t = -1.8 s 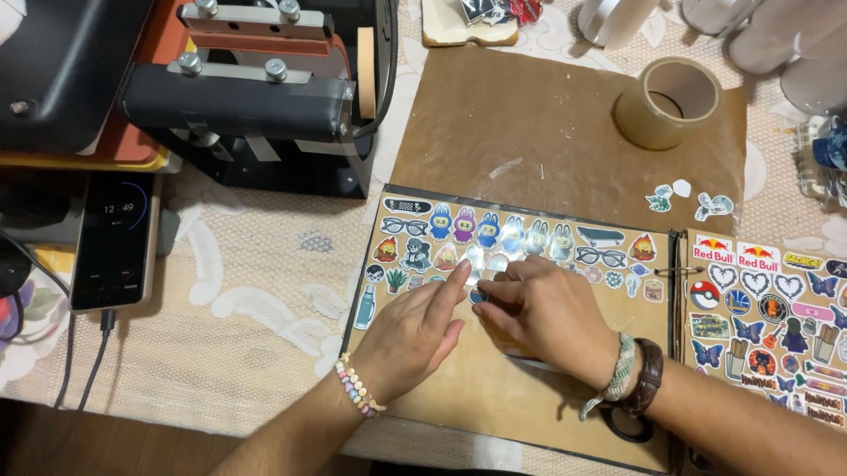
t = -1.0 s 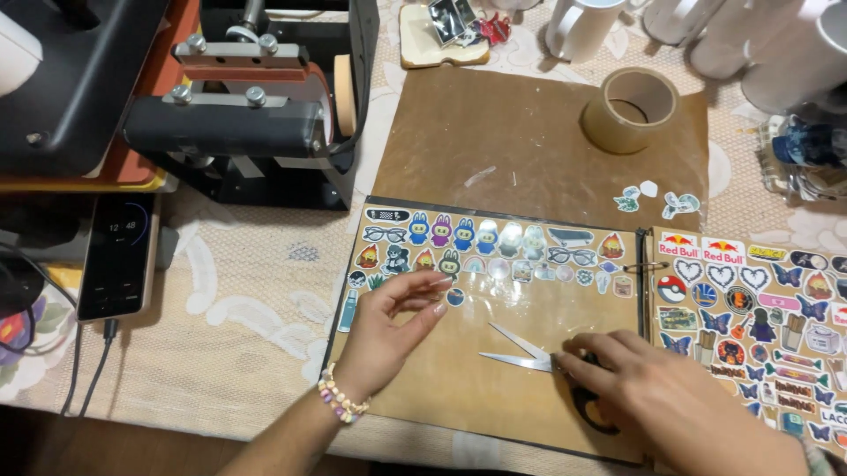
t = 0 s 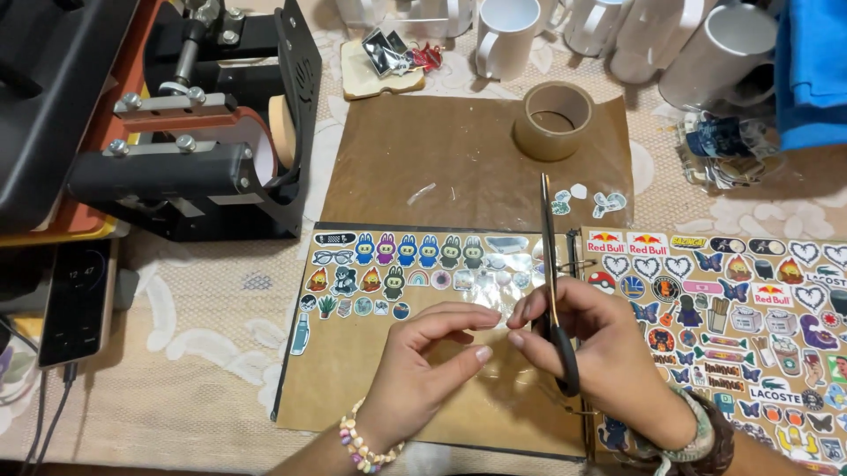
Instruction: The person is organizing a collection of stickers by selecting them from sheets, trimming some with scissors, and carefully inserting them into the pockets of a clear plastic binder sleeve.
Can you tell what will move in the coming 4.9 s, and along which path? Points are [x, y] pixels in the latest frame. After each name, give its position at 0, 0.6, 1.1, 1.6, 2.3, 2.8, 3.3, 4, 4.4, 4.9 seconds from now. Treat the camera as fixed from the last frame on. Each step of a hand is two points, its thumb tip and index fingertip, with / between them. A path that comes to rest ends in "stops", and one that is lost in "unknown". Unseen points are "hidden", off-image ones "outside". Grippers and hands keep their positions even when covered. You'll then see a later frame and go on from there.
black-handled scissors: [553, 304] [561, 305] [587, 370] [554, 382] [547, 373] [551, 344] [529, 363] [504, 366] stops
small white-backed angular sticker: [578, 192] [578, 192] [578, 192] [578, 192] [578, 192] [578, 192] [578, 192] [578, 191] [579, 198] [535, 304]
strip of clear tape: [504, 324] [506, 331] [512, 322] [514, 309] [503, 300] [476, 278] hidden hidden hidden hidden
left hand: [491, 351]/[498, 324] [492, 345]/[474, 287] [500, 324]/[506, 314] [506, 311]/[513, 307] [490, 303]/[503, 303] [483, 310]/[462, 282] [483, 302]/[466, 258] [461, 278]/[441, 239] [464, 281]/[447, 240] [507, 350]/[487, 362]
right hand: [511, 338]/[527, 321] [519, 336]/[534, 322] [541, 410]/[561, 369] [517, 427]/[544, 403] [510, 421]/[534, 398] [538, 360]/[562, 346] [543, 394]/[531, 356] [576, 206]/[578, 186] [580, 201]/[584, 196] [547, 295]/[547, 250]

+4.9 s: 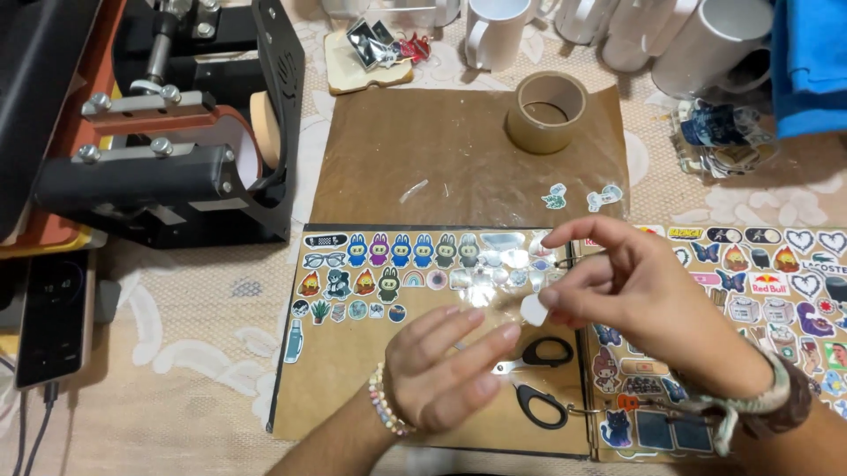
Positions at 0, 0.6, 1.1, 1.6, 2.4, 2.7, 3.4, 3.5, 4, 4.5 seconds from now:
small white-backed angular sticker: [533, 309] [509, 342] [510, 343] [497, 322] [498, 314] [484, 313] [403, 298] stops
left hand: [506, 360]/[488, 379] [490, 396]/[491, 406] [497, 342]/[496, 334] [487, 320]/[408, 227] [490, 321]/[445, 241] [476, 312]/[434, 233] [370, 305]/[343, 243] [378, 310]/[362, 254] [391, 320]/[385, 263] [394, 324]/[387, 267]
right hand: [545, 300]/[544, 252] [516, 330]/[521, 281] [512, 328]/[515, 279] [518, 319]/[508, 293] [499, 326]/[514, 305] [490, 336]/[499, 296] [419, 308]/[418, 286] [416, 308]/[415, 288] [416, 305]/[414, 291] [415, 316]/[414, 291]

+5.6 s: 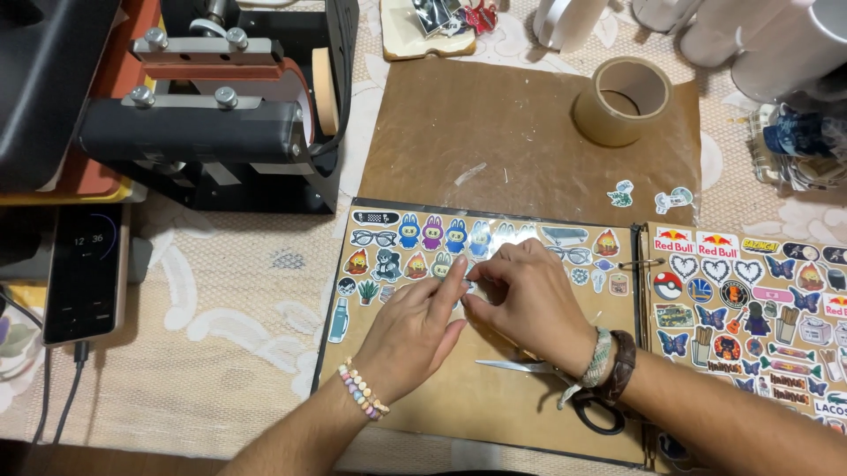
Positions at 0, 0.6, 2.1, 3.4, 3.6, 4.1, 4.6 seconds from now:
black-handled scissors: [551, 369] [547, 363] [606, 372] [623, 347] [612, 348] [564, 365] [564, 365]
strip of clear tape: hidden hidden [563, 307] [598, 280] hidden hidden hidden
left hand: [463, 321]/[461, 261] [424, 272]/[426, 266] [555, 310]/[563, 299] [575, 300]/[601, 285] [573, 299]/[582, 261] [528, 272]/[505, 227] [523, 274]/[508, 230]
right hand: [467, 294]/[483, 293] [580, 379]/[564, 350] [588, 432]/[601, 392] [641, 365]/[641, 333] [658, 367]/[633, 334] [662, 247]/[654, 235] [624, 192]/[627, 187]

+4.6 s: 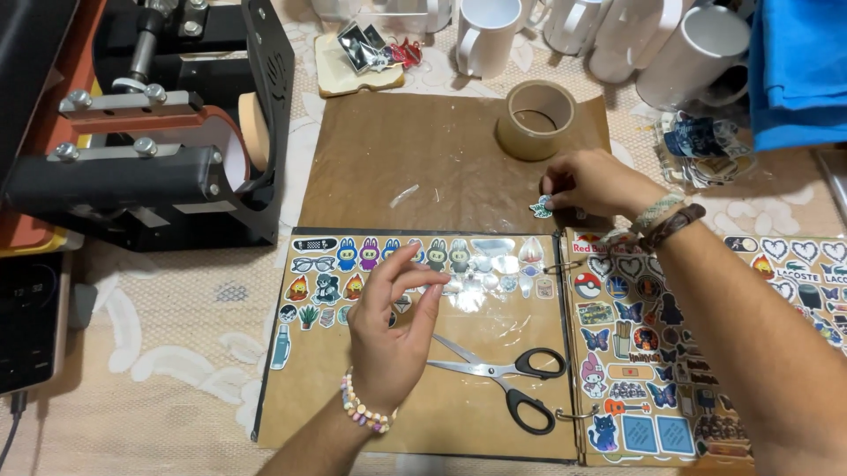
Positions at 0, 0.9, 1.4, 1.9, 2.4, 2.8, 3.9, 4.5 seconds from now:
small round pale sticker: [545, 200] [545, 378] [557, 406] [565, 425] [566, 428] [514, 331] [422, 294] hidden
left hand: [435, 287]/[413, 248] [522, 379]/outside [527, 399]/[519, 401] [522, 440]/[494, 452] [533, 422]/[545, 414] [441, 343]/[381, 268] [413, 335]/[410, 287] [408, 333]/[413, 290]
right hand: [549, 203]/[551, 198] [574, 448]/[563, 389] [614, 454]/[569, 425] [600, 443]/[569, 429] [608, 447]/[583, 435] [526, 335]/[529, 318] [433, 296]/[427, 263] [436, 281]/[430, 266]

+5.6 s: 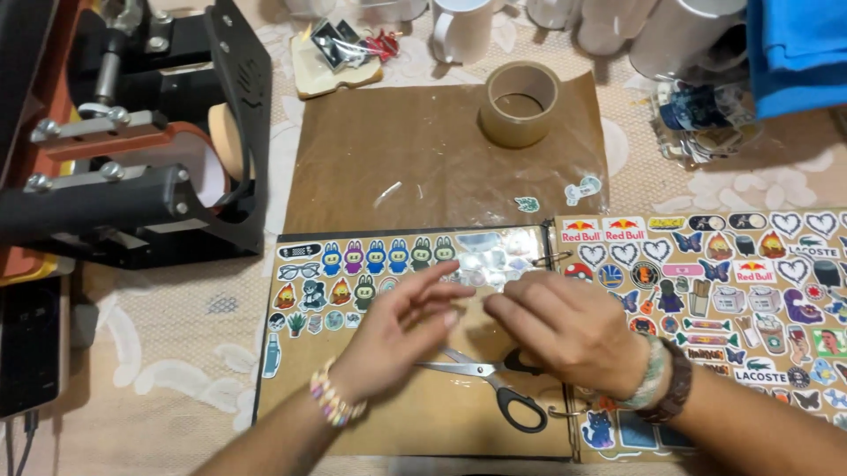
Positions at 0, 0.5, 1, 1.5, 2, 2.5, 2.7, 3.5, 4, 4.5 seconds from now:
green leaf sticker: [527, 204] [531, 206] [543, 301] [529, 416] [537, 433] [533, 434] [514, 369] [472, 325] [435, 301] [432, 303]
left hand: [455, 318]/[458, 264] [530, 214]/[526, 202] [517, 311]/[528, 303] [511, 419]/[518, 411] [517, 431]/[530, 427] [513, 455]/[527, 423] [508, 368]/[510, 357] [457, 318]/[456, 306] [401, 311]/[410, 302] [420, 325]/[429, 310]
right hand: [500, 315]/[490, 296] [642, 289]/[639, 263] [576, 370]/[602, 346] [560, 410]/[557, 411] [566, 413]/[550, 422] [568, 421]/[542, 410] [519, 385]/[526, 349] [491, 317]/[490, 326] [445, 296]/[447, 304] [442, 300]/[449, 308]

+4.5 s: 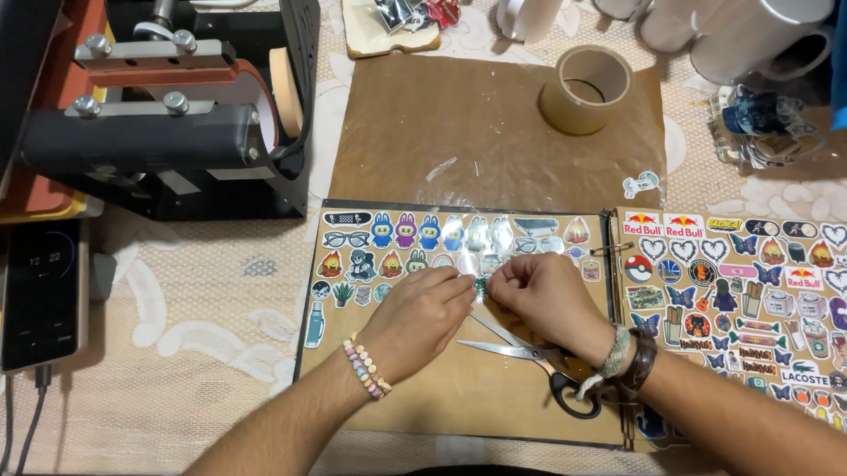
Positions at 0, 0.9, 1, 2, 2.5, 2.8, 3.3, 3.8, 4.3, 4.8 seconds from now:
strip of clear tape: hidden hidden hidden [280, 192] [249, 185] [245, 195] [494, 297] [583, 291] [604, 282] [609, 339]
left hand: [467, 308]/[476, 294] [500, 347]/[478, 302] [493, 342]/[479, 302] [289, 222]/[273, 188] [232, 198]/[223, 190] [236, 213]/[227, 213] [476, 313]/[474, 301] [557, 311]/[549, 294] [567, 297]/[570, 272] [586, 342]/[603, 347]
right hand: [492, 285]/[496, 293] [562, 321]/[570, 322] [573, 332]/[579, 332] [595, 322]/[597, 322] [590, 321]/[592, 319] [591, 322]/[590, 321] [593, 317]/[591, 291] [638, 292]/[614, 229] [659, 281]/[657, 288] [693, 298]/[686, 293]

